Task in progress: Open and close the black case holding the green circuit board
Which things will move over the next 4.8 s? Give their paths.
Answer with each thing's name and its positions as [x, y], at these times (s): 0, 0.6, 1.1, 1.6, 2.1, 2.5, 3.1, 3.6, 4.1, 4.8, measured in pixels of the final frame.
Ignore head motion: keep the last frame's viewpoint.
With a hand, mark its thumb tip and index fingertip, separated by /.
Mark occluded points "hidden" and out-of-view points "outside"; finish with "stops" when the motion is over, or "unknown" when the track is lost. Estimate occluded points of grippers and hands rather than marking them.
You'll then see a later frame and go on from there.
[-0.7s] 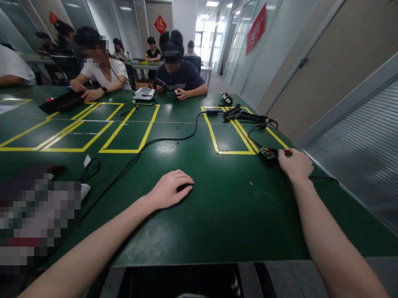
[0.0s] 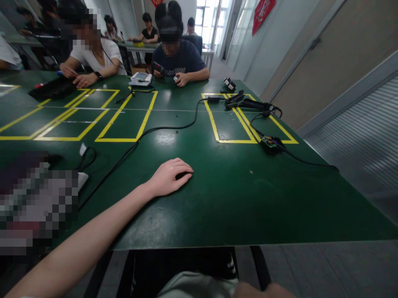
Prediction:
green circuit board with power cord: [269, 142] [269, 142] [269, 142] [268, 141] [218, 143] [192, 179] [194, 173] stops
black case top cover: [277, 142] [277, 142] [277, 142] [278, 146] [225, 145] [212, 151] [190, 159] [193, 162] stops
black case bottom shell: [269, 149] [269, 149] [269, 149] [267, 146] [216, 150] [196, 194] [196, 187] stops
left hand: [191, 174]/[194, 175] [191, 175]/[194, 176] [191, 175]/[194, 176] [191, 175]/[194, 176] [190, 173]/[194, 169] [193, 188]/[197, 169] [194, 186]/[198, 164] [184, 173]/[186, 174] [184, 173]/[185, 176] [180, 164]/[169, 177]

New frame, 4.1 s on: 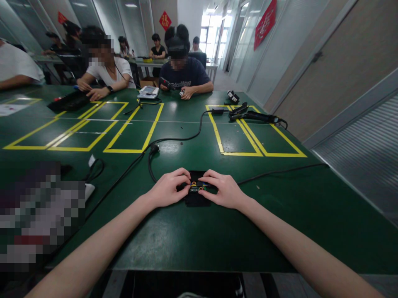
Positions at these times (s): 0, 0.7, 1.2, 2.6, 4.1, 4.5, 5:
black case top cover: [197, 175] [197, 175] [197, 175] [197, 175] [198, 177] [197, 178] [198, 187]
left hand: [189, 186]/[189, 189] [185, 178]/[174, 190] [185, 182]/[174, 194] [186, 180]/[178, 191] [192, 198]/[193, 165] [192, 198]/[193, 163] [194, 197]/[195, 179]
right hand: [199, 191]/[196, 182] [214, 178]/[224, 191] [211, 187]/[216, 195] [209, 186]/[215, 194] [205, 182]/[197, 172] [205, 180]/[198, 174] [204, 194]/[199, 187]

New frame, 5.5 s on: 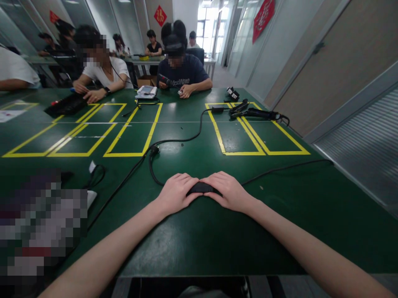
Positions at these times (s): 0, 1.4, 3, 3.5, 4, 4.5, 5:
green circuit board with power cord: [199, 191] [199, 191] [199, 191] [199, 191] [199, 191] [277, 155] [279, 154]
black case top cover: [201, 187] [208, 186] hidden [290, 149] [286, 153] [282, 150] [281, 149]
black case bottom shell: [201, 193] [208, 192] hidden [281, 160] stops
left hand: [202, 193]/[198, 186] [205, 192]/[203, 184] [197, 184]/[202, 179] [196, 184]/[201, 181] [197, 184]/[201, 182] stops

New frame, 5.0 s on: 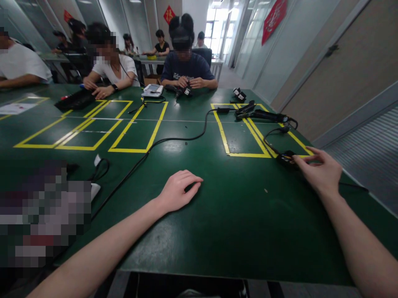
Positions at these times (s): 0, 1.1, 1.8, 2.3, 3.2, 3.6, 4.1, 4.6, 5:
green circuit board with power cord: [287, 158] hidden [215, 195] [213, 196] [210, 199] [209, 196] [203, 192] [204, 191] [203, 187]
black case top cover: [290, 153] hidden [209, 185] [211, 184] [203, 177] [206, 179] [202, 178] stops
black case bottom shell: [287, 164] hidden [217, 211] [215, 216] [209, 220] [209, 213] [208, 206] [205, 203] [204, 203]
left hand: [200, 184]/[204, 184] [201, 185]/[205, 185] [212, 208]/[205, 189] [209, 220]/[213, 188] [205, 211]/[214, 183] [200, 204]/[212, 188] [201, 198]/[205, 188] [198, 197]/[205, 184] [196, 192]/[201, 176]

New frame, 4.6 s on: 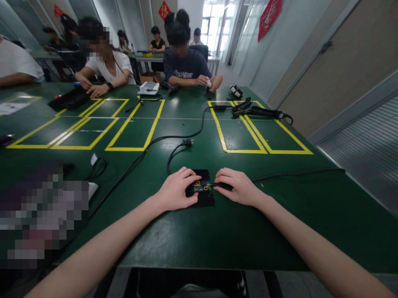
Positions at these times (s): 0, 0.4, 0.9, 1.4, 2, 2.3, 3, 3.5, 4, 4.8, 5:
green circuit board with power cord: [201, 187] [201, 184] [203, 185] [203, 185] [203, 185] [204, 183] [204, 177] [205, 184] [206, 195] [203, 186] [203, 186]
black case bottom shell: [203, 199] [202, 199] [201, 199] [202, 198] [205, 195] [205, 196] [205, 196] [205, 196] [205, 196] [204, 190] [204, 190]
left hand: [196, 194]/[203, 180] [193, 189]/[199, 173] [188, 200]/[191, 174] [190, 198]/[194, 172] [194, 194]/[195, 172] [188, 184]/[189, 175] [186, 175]/[182, 179] [186, 175]/[173, 185] [186, 183]/[174, 191] [187, 178]/[179, 187] [188, 179]/[181, 187]
right hand: [215, 186]/[215, 187] [213, 183]/[212, 183] [210, 193]/[206, 175] [210, 195]/[206, 171] [212, 188]/[207, 171] [219, 185]/[213, 179] [216, 175]/[222, 182] [221, 172]/[235, 185] [220, 179]/[237, 189] [218, 182]/[216, 188] [218, 182]/[215, 188]

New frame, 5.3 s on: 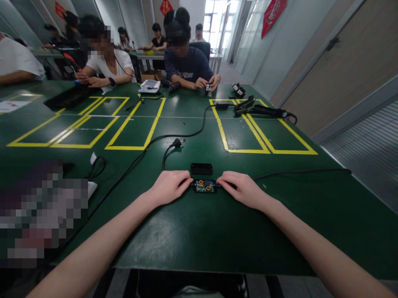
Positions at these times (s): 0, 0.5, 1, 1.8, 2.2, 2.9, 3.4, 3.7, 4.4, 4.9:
black case top cover: [201, 169] [201, 169] [204, 168] [205, 171] [206, 171] [206, 175] [203, 182] [206, 181] [208, 183] [211, 184]
left hand: [191, 179]/[186, 186] [191, 174]/[188, 178] [198, 188]/[197, 172] [199, 189]/[201, 175] [198, 188]/[201, 175] [196, 188]/[195, 181] [197, 189]/[200, 181] [202, 187]/[200, 182] [200, 189]/[204, 178] [207, 188]/[204, 181]
right hand: [219, 182]/[217, 188] [216, 179]/[215, 184] [218, 173]/[208, 167] [215, 175]/[211, 164] [215, 175]/[211, 166] [216, 173]/[213, 172] [213, 183]/[212, 185] [215, 182]/[219, 187] [213, 191]/[207, 179] [212, 191]/[207, 181]

